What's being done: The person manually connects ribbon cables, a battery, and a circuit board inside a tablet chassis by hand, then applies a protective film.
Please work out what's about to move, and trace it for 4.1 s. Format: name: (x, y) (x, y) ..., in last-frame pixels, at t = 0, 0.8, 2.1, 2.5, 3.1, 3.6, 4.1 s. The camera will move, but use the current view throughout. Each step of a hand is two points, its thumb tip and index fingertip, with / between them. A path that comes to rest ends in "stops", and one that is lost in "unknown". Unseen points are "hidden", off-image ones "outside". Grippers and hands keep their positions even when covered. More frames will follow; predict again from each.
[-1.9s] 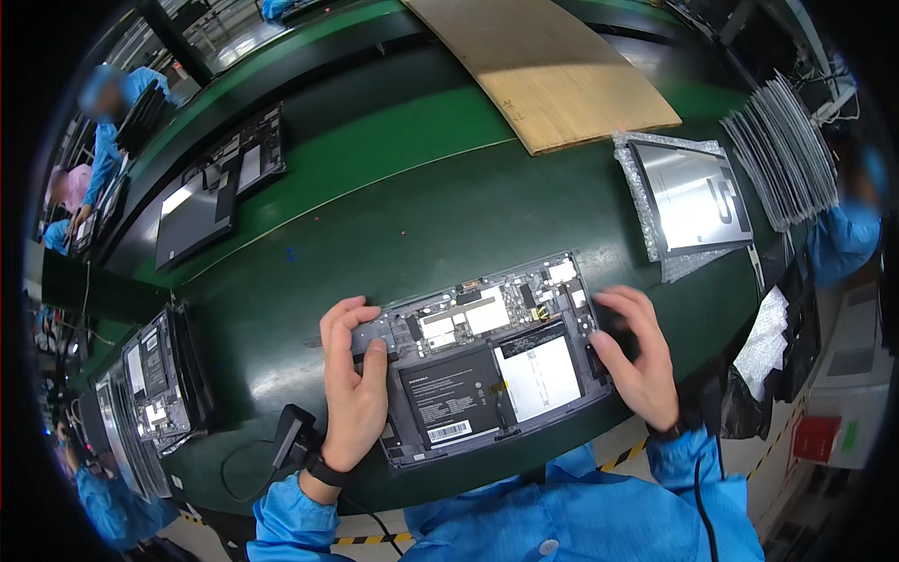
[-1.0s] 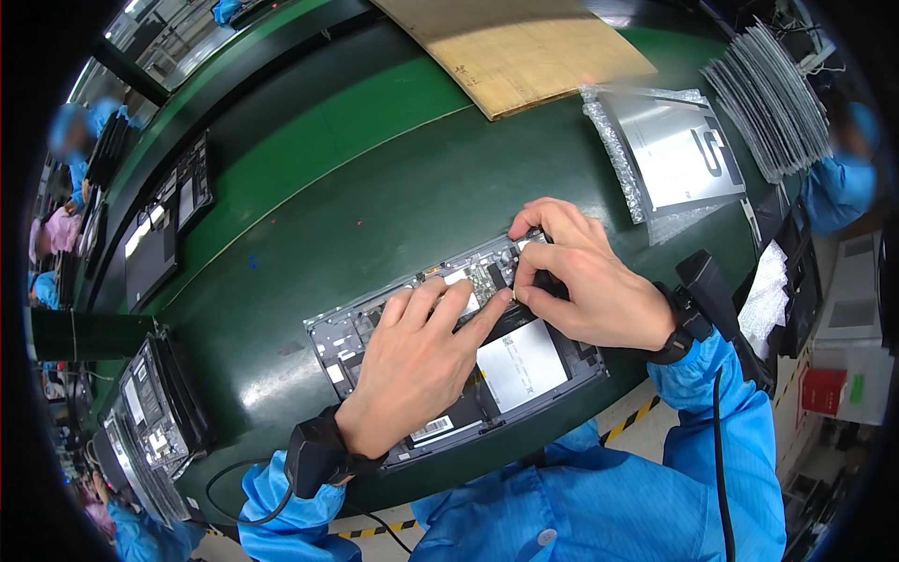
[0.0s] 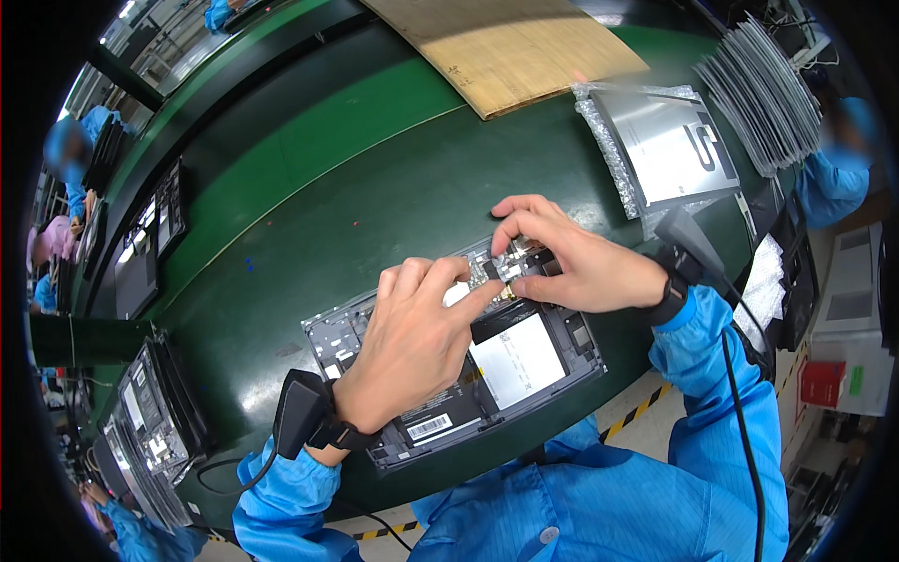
open tablet chassis: (461, 351) (473, 344) (447, 313) stops
silver display panel: (667, 145) (667, 145) (477, 177) (481, 209) (484, 257) (440, 384) (431, 415)
bubble wrap sleeve: (611, 155) (611, 155) (676, 229) (755, 280) (760, 290) stops
left hand: (455, 319)/(495, 285) (458, 294)/(489, 257) (297, 235)/(314, 204) (292, 263)/(299, 232) (308, 303)/(310, 267) (312, 446)/(309, 426) (315, 439)/(285, 401)
right hand: (518, 288)/(504, 261) (552, 257)/(561, 198) (730, 210)/(730, 194) (765, 281)/(780, 278) (740, 251)/(741, 245) (562, 403)/(533, 400) (554, 412)/(532, 426)

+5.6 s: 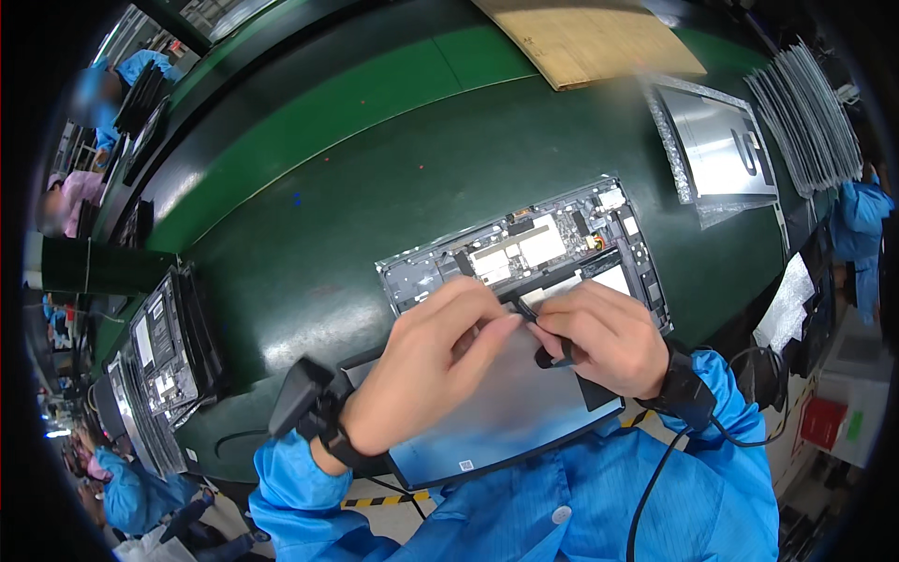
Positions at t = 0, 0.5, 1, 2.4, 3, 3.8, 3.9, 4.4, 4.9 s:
open tablet chassis: (527, 270) (527, 270) (527, 270) (527, 270) (527, 270) (406, 132) (389, 109) (319, 65) (266, 92)
silver display panel: (492, 393) (487, 391) (482, 394) (477, 395) (483, 392) (341, 241) (331, 209) (271, 128) (210, 165)
left hand: (499, 337)/(495, 324) (478, 307)/(482, 282) (479, 301)/(478, 286) (471, 332)/(494, 291) (486, 394)/(492, 339) (390, 296)/(392, 220) (367, 261)/(370, 189) (313, 148)/(297, 113) (148, 382)/(152, 378)
right hand: (553, 343)/(546, 328) (541, 336)/(526, 304) (540, 336)/(525, 302) (529, 337)/(516, 302) (538, 332)/(532, 292) (547, 117)/(521, 107) (519, 88)/(498, 85) (394, 47)/(400, 27) (211, 351)/(210, 311)

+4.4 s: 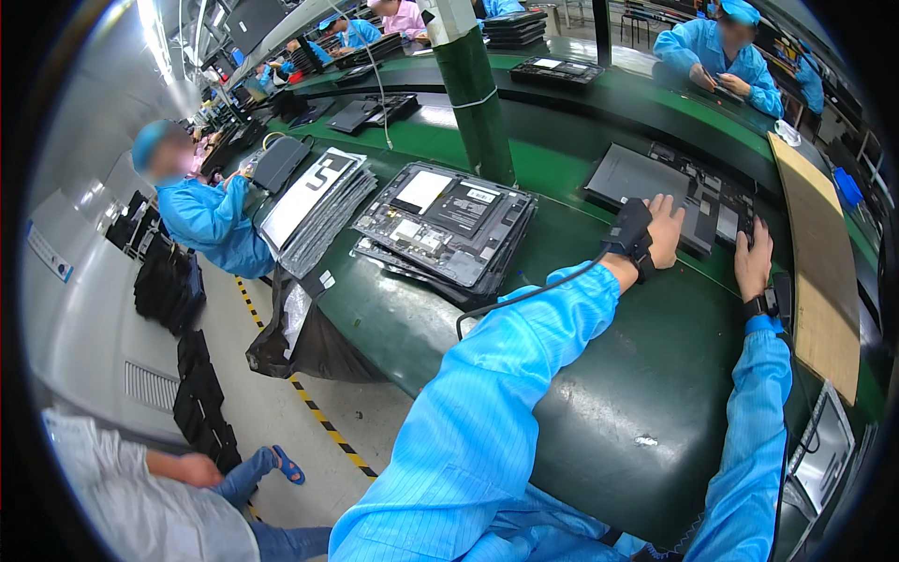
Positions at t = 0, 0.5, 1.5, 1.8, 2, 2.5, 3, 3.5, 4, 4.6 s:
open tablet chassis: (442, 218) (456, 215) (672, 449) (701, 456) (686, 453) (695, 456) (701, 460) (708, 460) (709, 462) (701, 458)
left hand: (669, 242)/(681, 210) (373, 196)/(375, 197) (754, 387)/(751, 381) (744, 401)/(756, 383) (666, 388)/(678, 366) (701, 463)/(728, 451) (701, 460)/(734, 451) (728, 447)/(732, 443) (713, 459)/(735, 451) (704, 449)/(734, 444)
right hand: (745, 231)/(756, 221) (517, 271)/(524, 243) (622, 534)/(598, 527) (638, 530)/(605, 519) (747, 496)/(750, 484) (733, 462)/(738, 458) (741, 460)/(745, 454) (729, 454)/(737, 452) (736, 464)/(742, 464) (737, 460)/(740, 462)

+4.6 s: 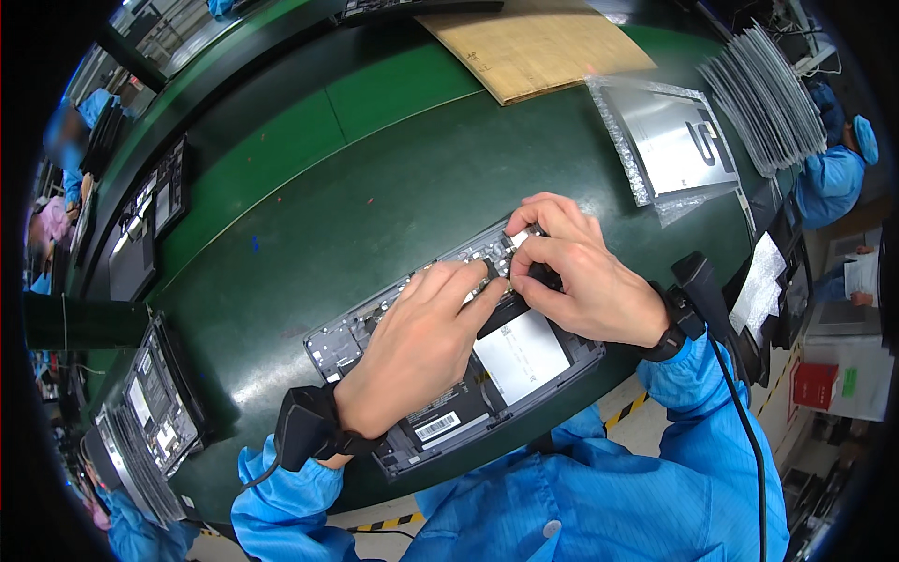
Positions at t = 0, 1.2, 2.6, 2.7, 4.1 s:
open tablet chassis: (461, 351) (427, 333) stops
silver display panel: (674, 138) (660, 139) (479, 215) (480, 227) (423, 420)
bubble wrap sleeve: (621, 146) (589, 122) (763, 288) (758, 282) (758, 282)
left hand: (467, 323)/(496, 281) (617, 139)/(611, 146) (295, 251)/(298, 220) (290, 257)/(297, 225) (493, 418)/(508, 398)
right hand: (526, 284)/(533, 280) (661, 181)/(685, 156) (720, 265)/(729, 255) (740, 214)/(747, 207) (554, 391)/(559, 354)

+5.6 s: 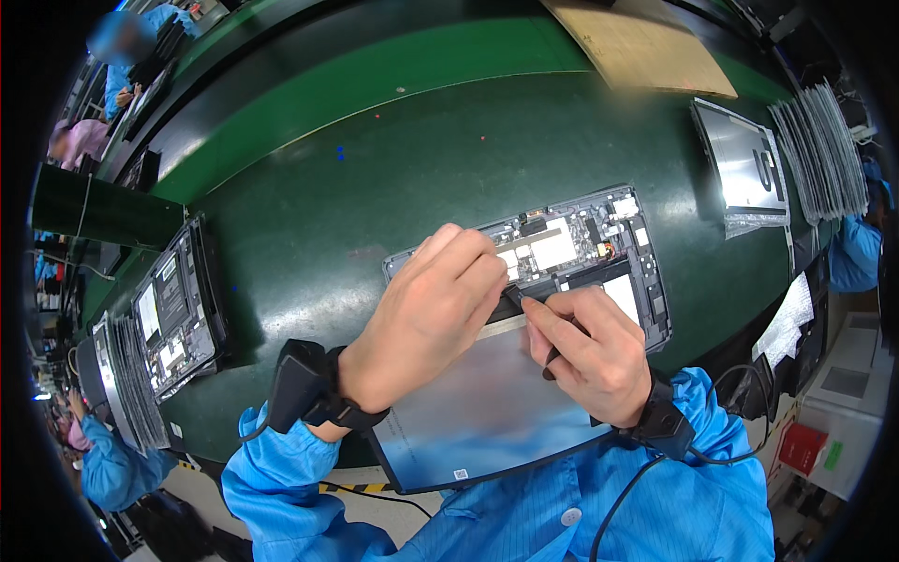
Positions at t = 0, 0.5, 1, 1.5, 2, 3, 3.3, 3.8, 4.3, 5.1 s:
open tablet chassis: (527, 281) (527, 281) (527, 281) (527, 281) (527, 281) (536, 279) (407, 51) (340, 47) (302, 59) (302, 59)
open tablet chassis: outside outside outside outside outside outside outside outside outside (542, 314)
silver display panel: (485, 405) (487, 400) (478, 399) (482, 398) (479, 398) (477, 391) (339, 129) (274, 77) (247, 96) (247, 96)
left hand: (496, 290)/(497, 277) (485, 320)/(497, 292) (482, 342)/(508, 295) (476, 340)/(495, 295) (479, 333)/(505, 287) (501, 465)/(515, 386) (349, 209)/(364, 118) (322, 88)/(326, 48) outside (581, 218)/(582, 189)
right hand: (545, 340)/(533, 303) (537, 341)/(527, 303) (534, 339)/(522, 298) (519, 324)/(512, 299) (532, 333)/(522, 300) (657, 298)/(646, 262) (499, 63)/(483, 54) (478, 82)/(475, 41) (507, 127)/(496, 97) (683, 286)/(678, 309)

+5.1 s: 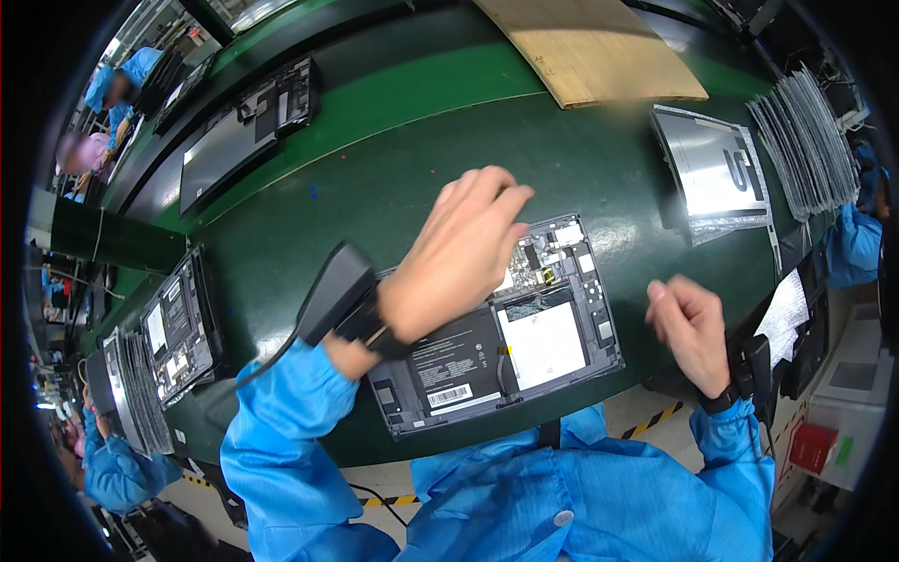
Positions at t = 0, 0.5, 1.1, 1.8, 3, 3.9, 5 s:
silver display panel: (712, 166) (712, 166) (712, 166) (712, 166) (712, 166) (703, 167) (579, 180)
bubble wrap sleeve: hidden hidden hidden hidden (709, 201) (721, 215) (772, 349)
left hand: (525, 238)/(527, 210) (493, 300)/(526, 276) (498, 307)/(543, 278) (498, 308)/(542, 276) (526, 264)/(560, 244) (663, 139)/(651, 144) (431, 116)/(452, 107)
right hand: (641, 297)/(640, 320) (564, 281)/(568, 275) (567, 270)/(566, 250) (567, 276)/(564, 243) (656, 224)/(677, 179) (689, 206)/(737, 185) (747, 311)/(765, 309)

